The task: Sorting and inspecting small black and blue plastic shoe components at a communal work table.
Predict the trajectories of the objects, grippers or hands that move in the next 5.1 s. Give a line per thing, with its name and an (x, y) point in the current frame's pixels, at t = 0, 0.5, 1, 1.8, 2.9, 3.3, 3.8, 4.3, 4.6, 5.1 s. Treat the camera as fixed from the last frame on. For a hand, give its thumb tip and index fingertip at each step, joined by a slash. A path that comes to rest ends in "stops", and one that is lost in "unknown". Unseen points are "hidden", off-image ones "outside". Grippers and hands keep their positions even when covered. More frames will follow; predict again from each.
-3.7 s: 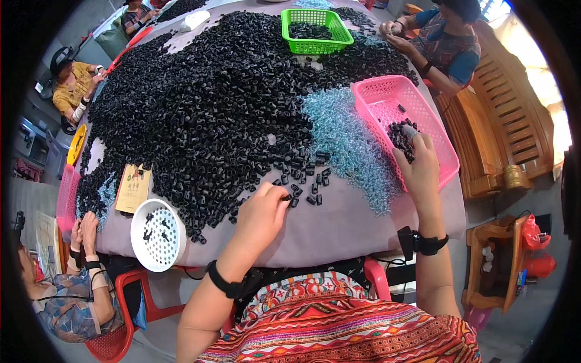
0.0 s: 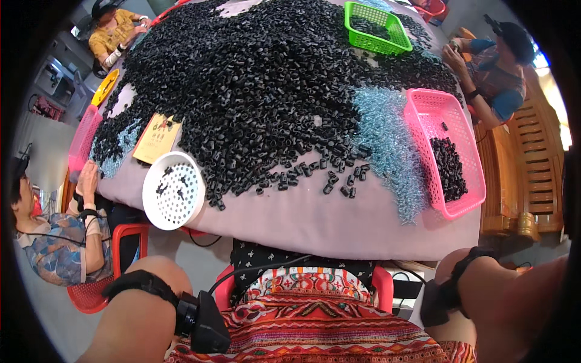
small black plastic cap: hidden hidden hidden (323, 208) (319, 210) (319, 210) (340, 211) (320, 208) (318, 206) (322, 209)
right hand: (491, 252)/(503, 201) (531, 273)/(534, 265) (452, 209)/(455, 175) (382, 187)/(384, 182) (378, 190)/(379, 182) (377, 192)/(377, 187) (348, 214)/(351, 211) (356, 196)/(352, 180) (345, 155)/(343, 149) (358, 171)/(352, 161)

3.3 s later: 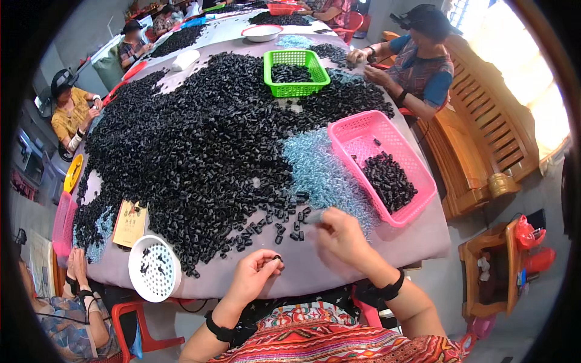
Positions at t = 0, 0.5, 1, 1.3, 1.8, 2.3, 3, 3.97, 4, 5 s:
small black plastic cap: (277, 258) (291, 255) (276, 256) (274, 255) (278, 257) (278, 257) (281, 258) (273, 250) stops
left hand: (277, 260)/(281, 257) (290, 256)/(296, 255) (273, 259)/(280, 258) (271, 257)/(277, 255) (274, 260)/(280, 256) (275, 260)/(281, 255) (278, 263)/(284, 257) (272, 255)/(278, 252) (272, 255)/(278, 252) (275, 252)/(279, 248)
right hand: (319, 229)/(319, 225) (296, 256)/(298, 253) (300, 239)/(293, 226) (283, 206)/(280, 202) (299, 216)/(291, 209) (254, 223)/(243, 219) (280, 215)/(276, 210) (276, 251)/(268, 242) (277, 251)/(269, 242) (280, 246)/(273, 240)

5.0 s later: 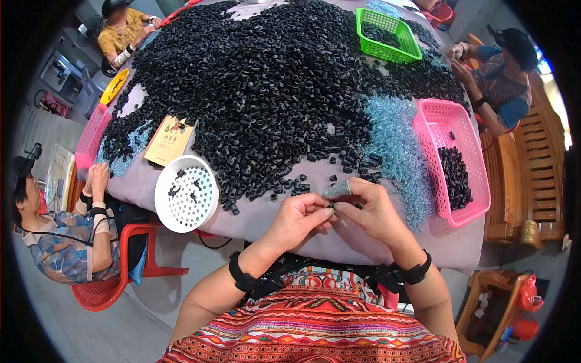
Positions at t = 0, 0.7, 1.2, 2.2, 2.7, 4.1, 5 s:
small black plastic cap: hidden hidden hidden (331, 190) (333, 199) (332, 210) (333, 212)
left hand: (329, 209)/(334, 207) (331, 203)/(337, 200) (336, 202)/(343, 210) (327, 194)/(330, 187) (328, 205)/(329, 196) (332, 217)/(336, 207) (333, 218)/(336, 209)
right hand: (339, 205)/(334, 196) (338, 206)/(344, 196) (333, 213)/(346, 203) (403, 196)/(403, 186) (385, 199)/(387, 195) (396, 197)/(400, 193) (398, 198)/(393, 177)

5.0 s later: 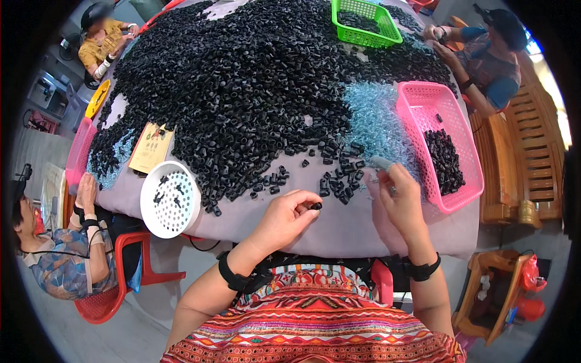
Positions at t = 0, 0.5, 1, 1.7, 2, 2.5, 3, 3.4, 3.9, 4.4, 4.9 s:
small black plastic cap: (316, 206) (326, 211) (324, 225) (302, 197) (305, 194) (312, 191) (313, 192) hidden hidden hidden hidden
left hand: (316, 212)/(319, 203) (324, 217)/(329, 207) (324, 231)/(328, 224) (302, 204)/(304, 196) (306, 200)/(308, 193) (309, 196)/(312, 192) (308, 191)/(313, 188) (322, 200)/(331, 206) (325, 195)/(327, 184) (320, 201)/(325, 189) (320, 198)/(323, 187)
right hand: (384, 186)/(376, 165) (337, 210)/(334, 193) (330, 221)/(327, 204) (308, 163)/(306, 158) (313, 192)/(316, 186) (320, 192)/(319, 185) (307, 204)/(317, 188) (319, 209)/(331, 200) (453, 170)/(459, 151) (375, 201)/(376, 197) (361, 207)/(355, 192)

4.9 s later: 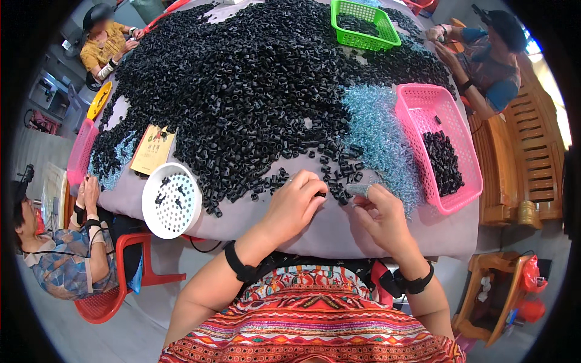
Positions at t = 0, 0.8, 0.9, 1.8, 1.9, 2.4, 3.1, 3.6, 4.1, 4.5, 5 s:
small black plastic cap: (320, 193) (329, 220) (328, 218) (319, 207) (319, 207) (321, 203) (325, 205) (326, 195) hidden hidden hidden
left hand: (321, 199)/(324, 188) (334, 226)/(335, 213) (333, 226)/(333, 213) (318, 213)/(323, 204) (321, 213)/(325, 204) (322, 208)/(326, 201) (325, 207)/(329, 204) (320, 196)/(326, 195) (327, 206)/(333, 215) (324, 188)/(316, 176) (315, 197)/(314, 188)
right hand: (361, 208)/(355, 193) (340, 221)/(332, 209) (340, 225)/(332, 213) (345, 190)/(342, 185) (346, 185)/(345, 181) (346, 191)/(351, 184) (331, 206)/(339, 200) (324, 206)/(334, 199) (324, 216)/(336, 208) (432, 173)/(442, 157) (377, 196)/(373, 185)

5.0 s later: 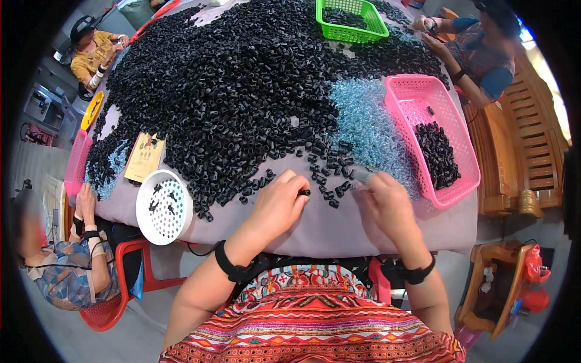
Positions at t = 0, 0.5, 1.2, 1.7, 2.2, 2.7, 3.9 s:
small black plastic cap: (305, 192) (312, 205) (316, 210) (314, 211) (315, 211) (315, 212) (322, 222)
left hand: (306, 197)/(304, 188) (315, 212)/(314, 204) (317, 217)/(317, 208) (316, 219)/(316, 210) (316, 218)/(316, 209) (316, 219)/(317, 210) (324, 228)/(325, 223)
right hand: (370, 193)/(364, 182) (364, 189)/(360, 177) (369, 187)/(367, 176) (361, 188)/(358, 177) (362, 186)/(356, 174) (368, 181)/(367, 173) (333, 215)/(336, 212)

